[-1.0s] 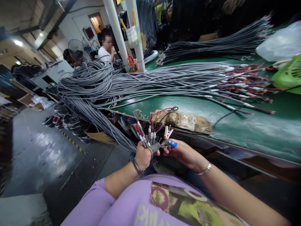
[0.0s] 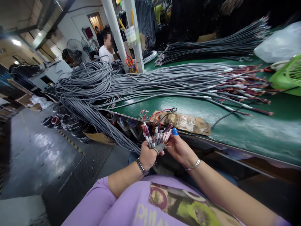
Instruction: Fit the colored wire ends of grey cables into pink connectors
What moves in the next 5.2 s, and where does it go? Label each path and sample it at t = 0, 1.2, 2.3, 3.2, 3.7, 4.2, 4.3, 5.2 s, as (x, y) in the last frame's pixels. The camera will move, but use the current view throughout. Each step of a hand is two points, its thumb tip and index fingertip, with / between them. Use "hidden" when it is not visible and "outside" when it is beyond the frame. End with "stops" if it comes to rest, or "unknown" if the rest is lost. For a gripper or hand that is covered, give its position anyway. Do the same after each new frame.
bundle of grey cables with colored wire ends: (153, 139) (149, 143) (146, 141) (147, 142) (151, 140) (154, 138) (154, 138) (150, 138)
left hand: (166, 143)/(164, 146) (161, 147)/(159, 154) (158, 144)/(157, 153) (159, 145)/(157, 154) (163, 144)/(160, 153) (166, 142)/(163, 149) (167, 142)/(163, 150) (162, 140)/(161, 149)

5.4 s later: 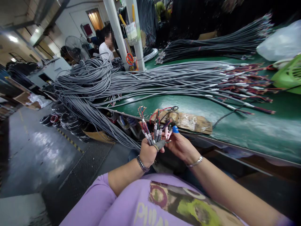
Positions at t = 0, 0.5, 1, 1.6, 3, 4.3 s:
left hand: (166, 139)/(165, 146) (166, 138)/(164, 145) (166, 141)/(164, 147) (165, 147)/(163, 153) (164, 140)/(162, 145) (158, 142)/(157, 150)
right hand: (172, 126)/(163, 132) (172, 126)/(164, 134) (173, 125)/(166, 131) (164, 146)/(163, 146) (171, 127)/(165, 131) (161, 146)/(163, 148)

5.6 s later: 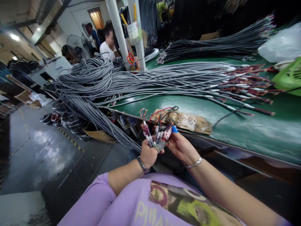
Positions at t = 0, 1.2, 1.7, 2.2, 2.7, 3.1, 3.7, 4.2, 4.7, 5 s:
bundle of grey cables with colored wire ends: (153, 138) (152, 137) (151, 138) (142, 138) (143, 138) (148, 135) (150, 136) (150, 138) (151, 138) (153, 137)
left hand: (167, 142)/(164, 144) (165, 140)/(161, 146) (164, 141)/(160, 147) (154, 141)/(153, 149) (154, 141)/(153, 147) (160, 137)/(158, 145) (163, 138)/(159, 145) (162, 141)/(159, 148) (165, 141)/(161, 148) (166, 141)/(162, 148)
right hand: (172, 125)/(166, 131) (169, 127)/(166, 131) (172, 127)/(165, 132) (168, 136)/(164, 138) (168, 135)/(164, 138) (169, 128)/(164, 133) (170, 125)/(165, 130) (173, 125)/(166, 131) (170, 128)/(166, 132) (172, 128)/(166, 133)

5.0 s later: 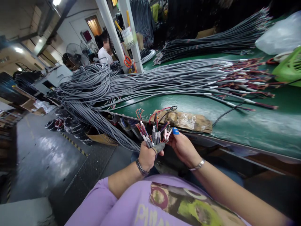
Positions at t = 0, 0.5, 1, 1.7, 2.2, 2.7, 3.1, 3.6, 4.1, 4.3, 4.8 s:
bundle of grey cables with colored wire ends: (152, 139) (154, 140) (150, 141) (146, 140) (144, 138) (145, 140) (150, 144) (141, 138) (146, 141) (145, 141) (152, 146)
left hand: (165, 142)/(162, 149) (167, 143)/(164, 147) (162, 143)/(160, 151) (158, 145)/(159, 148) (156, 143)/(158, 144) (157, 145)/(157, 144) (160, 160)/(156, 150) (154, 144)/(150, 148) (161, 149)/(156, 150) (159, 148)/(155, 153) (167, 160)/(165, 158)
right hand: (172, 128)/(166, 134) (170, 126)/(164, 130) (174, 127)/(166, 132) (171, 138)/(171, 140) (155, 164)/(155, 160) (154, 164)/(152, 159) (164, 160)/(161, 159) (153, 161)/(153, 164) (153, 166)/(155, 169) (161, 155)/(159, 154) (159, 151)/(163, 155)

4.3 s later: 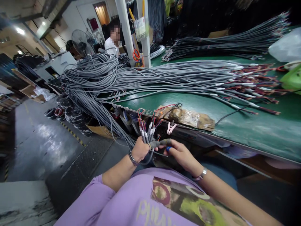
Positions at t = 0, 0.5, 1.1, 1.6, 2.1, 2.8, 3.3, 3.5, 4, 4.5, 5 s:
bundle of grey cables with colored wire ends: (147, 134) (155, 139) (147, 134) (148, 135) (154, 140) (150, 137) (150, 138) (147, 136) (150, 136) (147, 136) (156, 129)
left hand: (161, 141)/(156, 145) (168, 152)/(166, 151) (160, 139)/(156, 143) (162, 140)/(158, 145) (167, 149)/(161, 152) (164, 144)/(159, 149) (164, 145)/(160, 149) (160, 140)/(157, 144) (163, 141)/(159, 147) (162, 140)/(158, 145) (167, 139)/(161, 141)
right hand: (162, 148)/(159, 147) (161, 144)/(164, 148) (165, 140)/(167, 146) (162, 141)/(163, 144) (168, 136)/(171, 141) (162, 141)/(163, 143) (161, 143)/(164, 145) (162, 143)/(164, 146) (162, 139)/(163, 141) (176, 133)/(178, 137) (175, 124)/(167, 133)

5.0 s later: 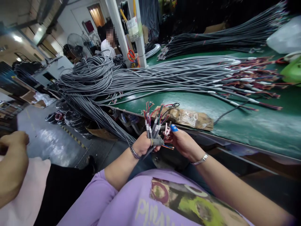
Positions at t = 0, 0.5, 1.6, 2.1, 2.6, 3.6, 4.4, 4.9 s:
right hand: (172, 125)/(165, 134) (172, 121)/(163, 130) (170, 127)/(167, 132) (171, 123)/(165, 129) (174, 123)/(166, 129) (176, 122)/(166, 129) (172, 123)/(165, 127) (177, 126)/(166, 131)

